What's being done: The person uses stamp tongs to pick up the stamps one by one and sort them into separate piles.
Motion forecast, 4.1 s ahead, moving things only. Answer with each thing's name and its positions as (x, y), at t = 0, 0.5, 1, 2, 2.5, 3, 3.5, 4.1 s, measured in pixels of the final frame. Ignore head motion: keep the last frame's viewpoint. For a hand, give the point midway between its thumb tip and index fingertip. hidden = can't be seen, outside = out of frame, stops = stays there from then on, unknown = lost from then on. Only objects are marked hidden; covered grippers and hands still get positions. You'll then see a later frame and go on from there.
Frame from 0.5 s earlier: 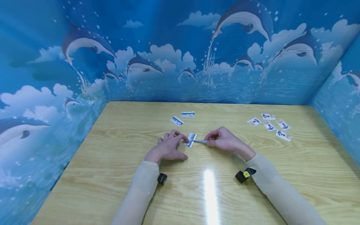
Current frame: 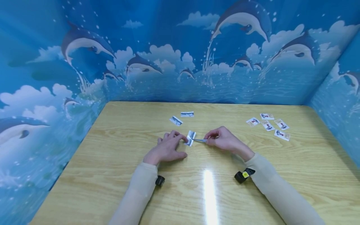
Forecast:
metal stamp tongs: (204, 141) (208, 136) (211, 129) (209, 118) (210, 118) (210, 117) (212, 117) (219, 126)
blue and white landscape stamp: (191, 138) (195, 133) (197, 125) (197, 115) stops
left hand: (187, 148) (187, 144) (182, 134) (168, 130) (172, 126) (173, 126) (173, 131) (170, 134)
right hand: (205, 141) (209, 137) (211, 130) (209, 120) (210, 119) (210, 118) (214, 119) (220, 129)

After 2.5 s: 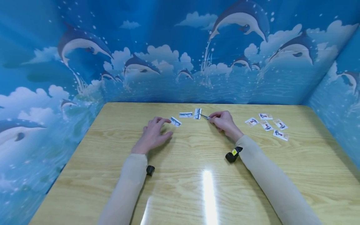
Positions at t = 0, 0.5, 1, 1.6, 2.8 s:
metal stamp tongs: (209, 118) (209, 118) (211, 117) (218, 127) hidden
left hand: (171, 127) (172, 127) (171, 132) (168, 135) unknown
right hand: (209, 119) (208, 118) (213, 119) (219, 129) unknown

